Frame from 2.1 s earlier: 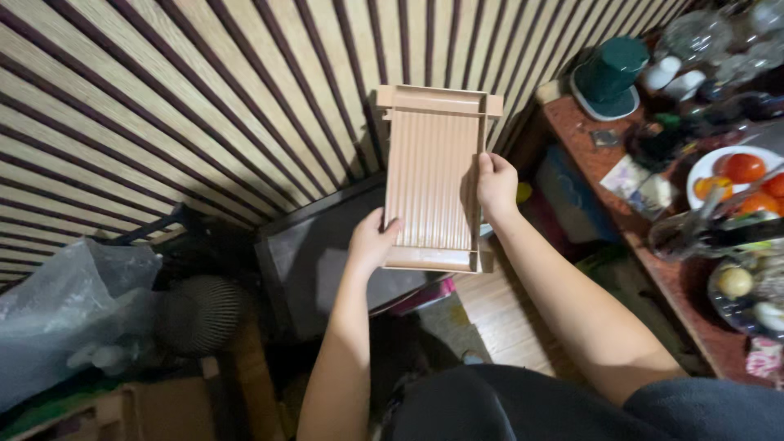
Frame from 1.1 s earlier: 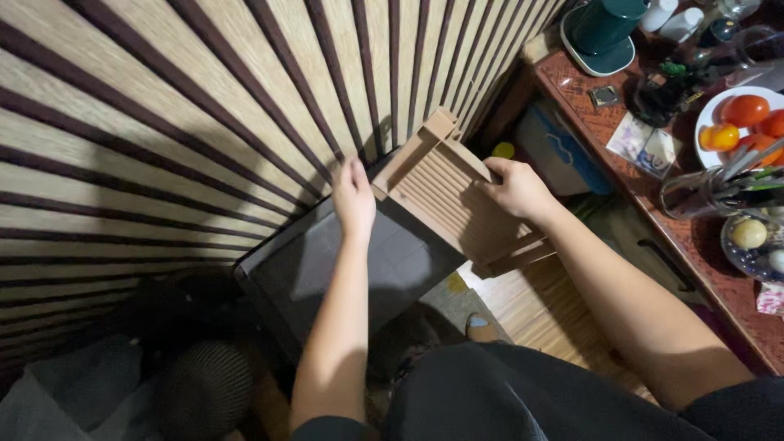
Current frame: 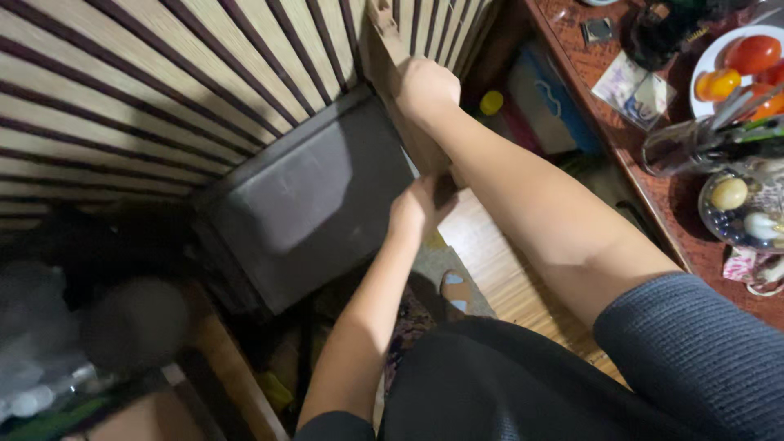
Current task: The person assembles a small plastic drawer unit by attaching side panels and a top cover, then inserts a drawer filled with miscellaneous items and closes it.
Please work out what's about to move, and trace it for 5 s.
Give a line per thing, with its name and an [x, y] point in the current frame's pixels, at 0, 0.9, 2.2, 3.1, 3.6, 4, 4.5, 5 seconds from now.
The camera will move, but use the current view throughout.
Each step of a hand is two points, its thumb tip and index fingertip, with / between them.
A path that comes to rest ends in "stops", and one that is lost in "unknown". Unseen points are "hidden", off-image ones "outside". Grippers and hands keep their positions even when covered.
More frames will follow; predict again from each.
tan ribbed plastic side panel: [410, 104] [415, 114] [419, 122] [417, 133] [371, 136] stops
tan ribbed plastic side panel: hidden hidden hidden hidden outside outside [69, 438] outside
left hand: [459, 197]/[444, 172] [348, 102]/[349, 79] [376, 92]/[383, 49] [360, 174]/[349, 123] [91, 418]/[24, 400] outside outside outside
right hand: [407, 87]/[414, 78] [423, 113]/[429, 92] [421, 126]/[428, 107] [411, 142]/[423, 116] [202, 250]/[194, 226] [38, 423]/[42, 400] [59, 371]/[64, 341] outside

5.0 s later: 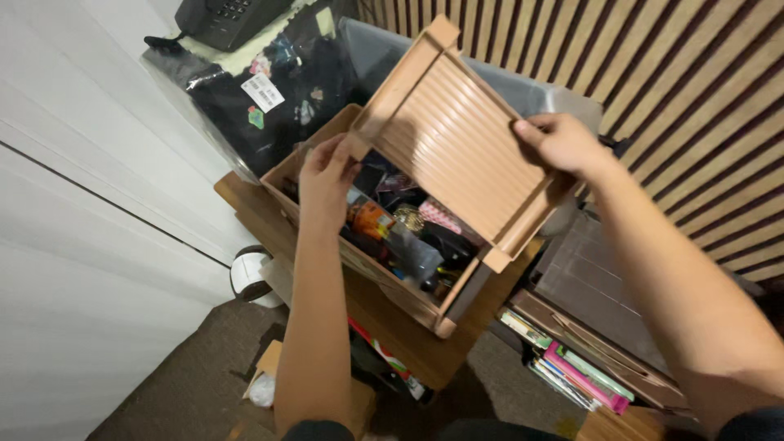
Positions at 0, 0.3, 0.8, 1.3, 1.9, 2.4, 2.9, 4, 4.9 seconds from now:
tan ribbed plastic side panel: [463, 145] [536, 162] [542, 198] [576, 201] [578, 223] [557, 217] [551, 209] [560, 215] [568, 209]
left hand: [341, 147]/[344, 139] [419, 179]/[417, 169] [454, 258]/[437, 223] [467, 247]/[462, 231] [515, 267]/[514, 241] [506, 269]/[502, 247] [499, 264]/[494, 242] [497, 275]/[491, 251] [498, 274]/[487, 255]
right hand: [514, 126]/[518, 133] [590, 161]/[580, 153] [600, 178]/[582, 160] [628, 205]/[624, 189] [596, 224]/[580, 208] [565, 212]/[553, 204] [549, 206]/[539, 198] [549, 211]/[532, 198] [567, 173]/[567, 161]

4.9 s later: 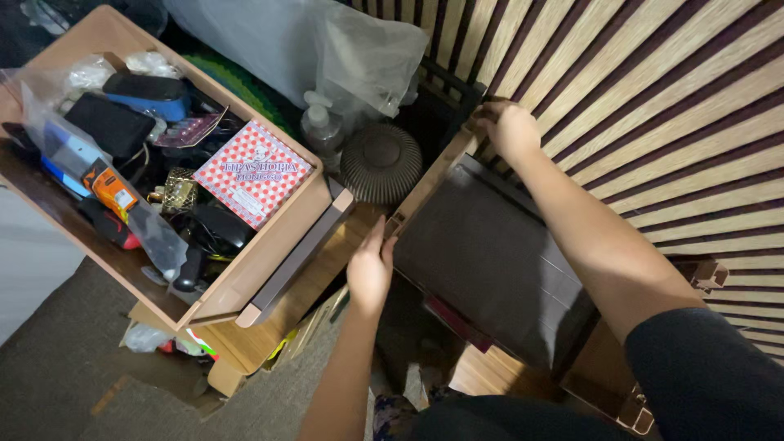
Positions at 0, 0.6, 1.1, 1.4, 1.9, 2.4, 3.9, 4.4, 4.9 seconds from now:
tan ribbed plastic side panel: [435, 174] [438, 179] [443, 209] [413, 129] stops
tan plastic drawer filled with miscellaneous items: [153, 165] [153, 165] [153, 165] [153, 165] [286, 192] [268, 181] [294, 185] [310, 190] [327, 195]
left hand: [392, 238]/[381, 217] [392, 243]/[385, 224] [408, 255]/[384, 218] [262, 197]/[269, 184] [256, 205]/[264, 211] [252, 203]/[263, 207] [313, 260]/[290, 246] [263, 245]/[282, 236] [302, 239]/[336, 241]
right hand: [481, 122]/[484, 107] [484, 123]/[490, 112] [493, 127]/[499, 120] [467, 111]/[466, 106] [388, 99]/[393, 93] [394, 92]/[397, 89] [395, 101]/[406, 101] [389, 111]/[403, 111] [403, 100]/[412, 97]

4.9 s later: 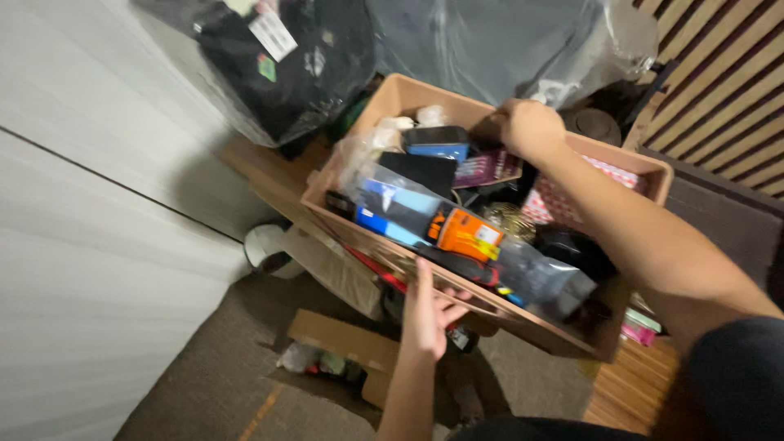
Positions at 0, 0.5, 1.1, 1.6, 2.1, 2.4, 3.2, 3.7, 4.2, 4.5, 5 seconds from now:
tan plastic drawer filled with miscellaneous items: [484, 214] [559, 245] [636, 312] [624, 330] [616, 308] [609, 304] [599, 256] [628, 244] [610, 239] [620, 236] [617, 245]
left hand: [417, 263]/[440, 263] [488, 295]/[503, 299] [558, 352]/[568, 366] [551, 385]/[556, 384] [552, 375]/[549, 365] [547, 359]/[545, 354] [565, 315]/[561, 313] [571, 313]/[553, 308] [568, 287]/[551, 280] [572, 289]/[560, 279] [567, 298]/[560, 283]
right hand: [494, 116]/[500, 113] [573, 133]/[585, 134] [652, 217]/[666, 222] [629, 251]/[641, 258] [614, 239]/[625, 244] [615, 231]/[627, 236] [618, 194]/[628, 190] [573, 289]/[580, 267] [571, 295]/[582, 288] [582, 293]/[590, 285] [573, 300]/[581, 289]

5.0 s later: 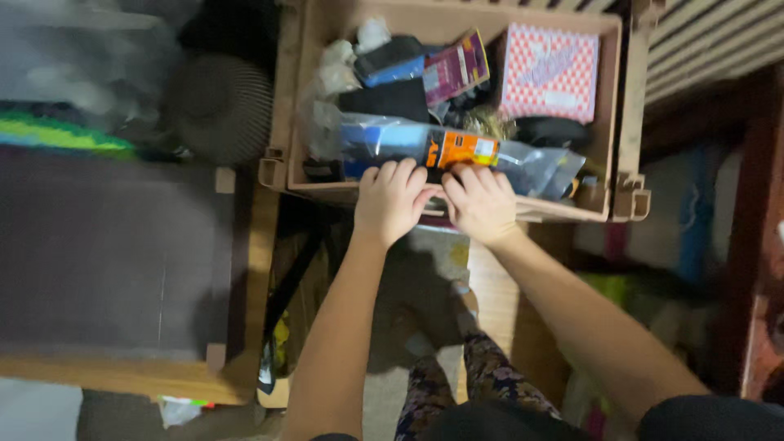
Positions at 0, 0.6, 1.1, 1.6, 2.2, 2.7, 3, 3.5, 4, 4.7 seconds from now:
tan ribbed plastic side panel: [284, 92] [284, 92] [284, 92] [284, 92] [284, 92] [284, 92] [284, 92] [284, 92] [323, 112] [368, 135]
tan plastic drawer filled with miscellaneous items: [453, 110] [548, 170] stops
dark brown plastic top cover: [104, 257] [104, 257] [185, 237] [239, 219] [256, 252] [463, 127] [594, 63] [593, 31] [595, 20] [597, 26]
left hand: [434, 190]/[421, 177] [265, 251]/[243, 237] [91, 271]/[62, 264] [90, 242]/[65, 243] [47, 290]/[17, 294] [236, 163]/[204, 153] [358, 86]/[326, 79] [411, 77]/[378, 73] [410, 70]/[383, 75] [386, 149]/[373, 126]
right hand: [442, 189]/[445, 173] [428, 155]/[431, 143] [264, 128]/[262, 107] [290, 120]/[301, 98] [308, 120]/[317, 91] outside outside outside outside [411, 127]/[380, 99]

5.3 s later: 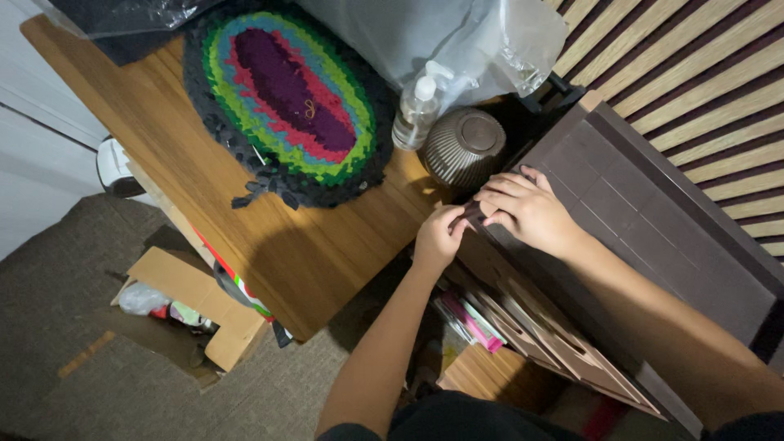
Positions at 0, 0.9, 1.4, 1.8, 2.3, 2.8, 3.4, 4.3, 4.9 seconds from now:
tan ribbed plastic side panel: hidden hidden hidden [495, 146] [490, 166] [500, 163] [474, 186] hidden hidden
dark brown plastic top cover: [649, 251] [625, 235] [587, 216] [594, 212] [611, 196] [614, 196] [607, 228] [613, 248] [618, 222]
left hand: [464, 221]/[462, 208] [463, 225]/[456, 206] [472, 218]/[468, 188] [462, 217]/[462, 189] [461, 217]/[457, 192] [467, 219]/[465, 193] [470, 206]/[459, 183] [474, 207]/[452, 192] [477, 228]/[469, 206]
right hand: [486, 222]/[479, 198] [480, 218]/[475, 190] [480, 210]/[479, 186] [480, 213]/[490, 212] [491, 201]/[501, 201] [506, 193]/[517, 191] [623, 207]/[623, 204] [761, 286]/outside [480, 215]/[486, 205]

